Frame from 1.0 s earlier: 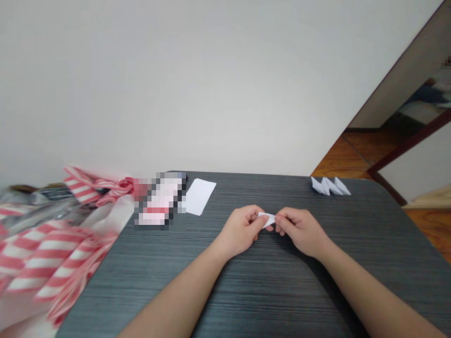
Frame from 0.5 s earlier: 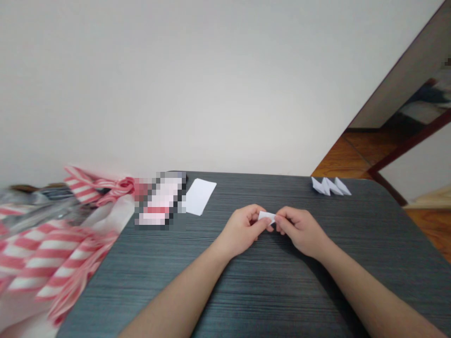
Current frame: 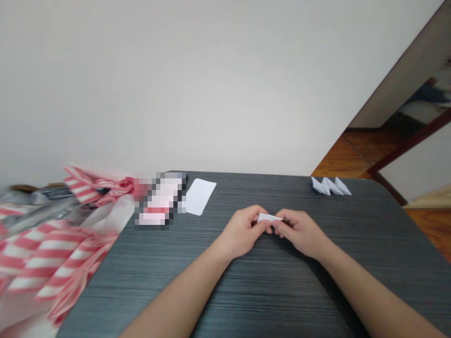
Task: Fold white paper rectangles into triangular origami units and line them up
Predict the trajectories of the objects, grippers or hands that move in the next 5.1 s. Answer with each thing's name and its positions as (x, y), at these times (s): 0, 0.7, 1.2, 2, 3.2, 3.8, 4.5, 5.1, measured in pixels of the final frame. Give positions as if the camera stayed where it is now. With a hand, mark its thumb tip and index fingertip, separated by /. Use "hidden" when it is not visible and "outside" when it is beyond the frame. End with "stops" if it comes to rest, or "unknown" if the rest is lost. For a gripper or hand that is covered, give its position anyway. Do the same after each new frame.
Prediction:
folded white paper triangle: (268, 218) (271, 216) (270, 216) (267, 217) (269, 223) (273, 220) (271, 222) (274, 230)
left hand: (271, 224)/(271, 227) (271, 223)/(271, 239) (269, 225)/(267, 240) (269, 223)/(265, 238) (265, 211)/(274, 231) (275, 229)/(277, 226) (276, 230)/(267, 225) (272, 227)/(264, 237)
right hand: (274, 224)/(275, 232) (274, 223)/(277, 232) (275, 219)/(277, 230) (276, 218)/(279, 230) (279, 217)/(278, 224) (277, 218)/(274, 221) (277, 218)/(279, 223) (275, 221)/(275, 226)

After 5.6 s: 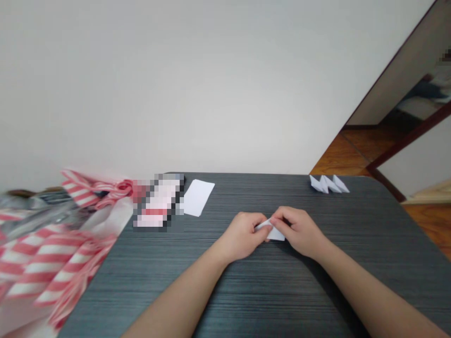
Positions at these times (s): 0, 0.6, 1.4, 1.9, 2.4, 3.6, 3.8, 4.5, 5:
folded white paper triangle: (273, 231) (272, 226) (269, 216) (267, 225) (264, 222) (269, 223) (269, 222) stops
left hand: (271, 227)/(264, 240) (272, 226)/(267, 239) (264, 214)/(267, 230) (268, 216)/(260, 232) (265, 212)/(259, 230) (268, 220)/(266, 230) (269, 222)/(269, 230) (270, 220)/(268, 236) (267, 218)/(265, 234)
right hand: (272, 220)/(275, 228) (273, 217)/(277, 228) (277, 216)/(276, 226) (273, 223)/(273, 233) (273, 231)/(273, 226) (275, 221)/(272, 218) (272, 225)/(275, 230) (273, 221)/(276, 232) (273, 221)/(278, 233)

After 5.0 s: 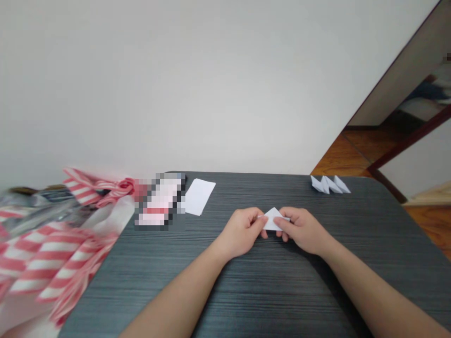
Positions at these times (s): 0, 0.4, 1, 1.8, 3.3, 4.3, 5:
folded white paper triangle: (273, 220) (272, 217) (274, 219) (271, 213) (276, 209) (267, 218) (270, 217)
left hand: (268, 218)/(266, 234) (266, 215)/(264, 230) (269, 218)/(269, 230) (263, 212)/(261, 227) (270, 216)/(263, 230) (263, 215)/(262, 225) (272, 222)/(273, 231)
right hand: (274, 221)/(279, 233) (276, 217)/(280, 231) (275, 221)/(277, 230) (279, 214)/(284, 228) (283, 212)/(284, 219) (274, 227)/(268, 224) (276, 222)/(279, 227)

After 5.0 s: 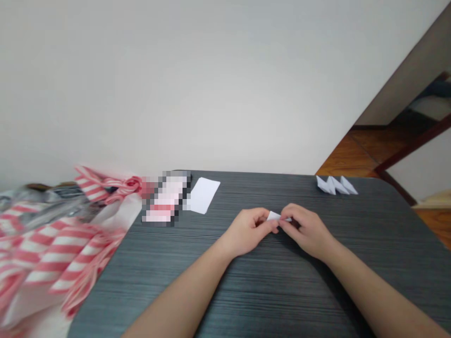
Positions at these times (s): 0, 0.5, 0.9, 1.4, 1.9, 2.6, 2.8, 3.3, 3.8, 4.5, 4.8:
left hand: (277, 222)/(278, 232) (271, 219)/(273, 231) (274, 223)/(273, 234) (276, 222)/(273, 235) (275, 220)/(271, 236) (271, 215)/(272, 233) (269, 215)/(271, 230) (274, 220)/(272, 233) (274, 219)/(271, 234) (272, 216)/(273, 212) (274, 219)/(273, 218)

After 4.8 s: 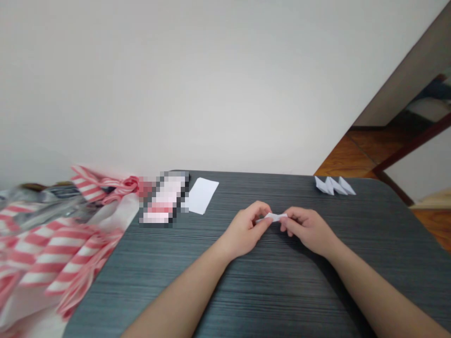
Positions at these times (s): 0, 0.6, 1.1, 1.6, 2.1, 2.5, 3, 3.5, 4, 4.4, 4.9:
folded white paper triangle: (274, 217) (276, 217) (270, 213) (267, 211) (271, 211) (272, 214) (270, 219) (272, 215) (272, 213) (272, 215) (268, 217)
right hand: (281, 220)/(283, 230) (284, 215)/(281, 223) (285, 217)/(284, 218) (283, 220)/(272, 213) (281, 221)/(274, 216) (282, 216)/(277, 218) (280, 218)/(276, 222) (284, 215)/(282, 220) (284, 216)/(283, 213) (282, 218)/(282, 214) (283, 217)/(281, 222)

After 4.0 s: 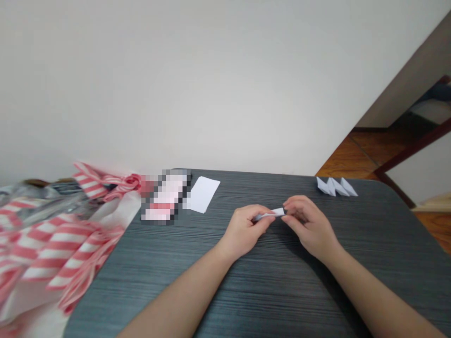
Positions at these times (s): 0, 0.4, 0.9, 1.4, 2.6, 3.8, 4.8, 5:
folded white paper triangle: (273, 213) (274, 215) (269, 217) (269, 220) (269, 221) (271, 224) (271, 227) (270, 228)
left hand: (274, 218)/(275, 219) (275, 218)/(277, 220) (274, 223)/(274, 213) (276, 222)/(279, 222) (276, 223)/(277, 235) (274, 221)/(272, 238) (275, 227)/(276, 240) (275, 226)/(276, 239)
right hand: (285, 216)/(285, 213) (283, 218)/(284, 214) (284, 218)/(282, 222) (283, 219)/(281, 223) (280, 221)/(281, 229) (284, 221)/(277, 220) (281, 227)/(283, 236) (280, 227)/(283, 236)

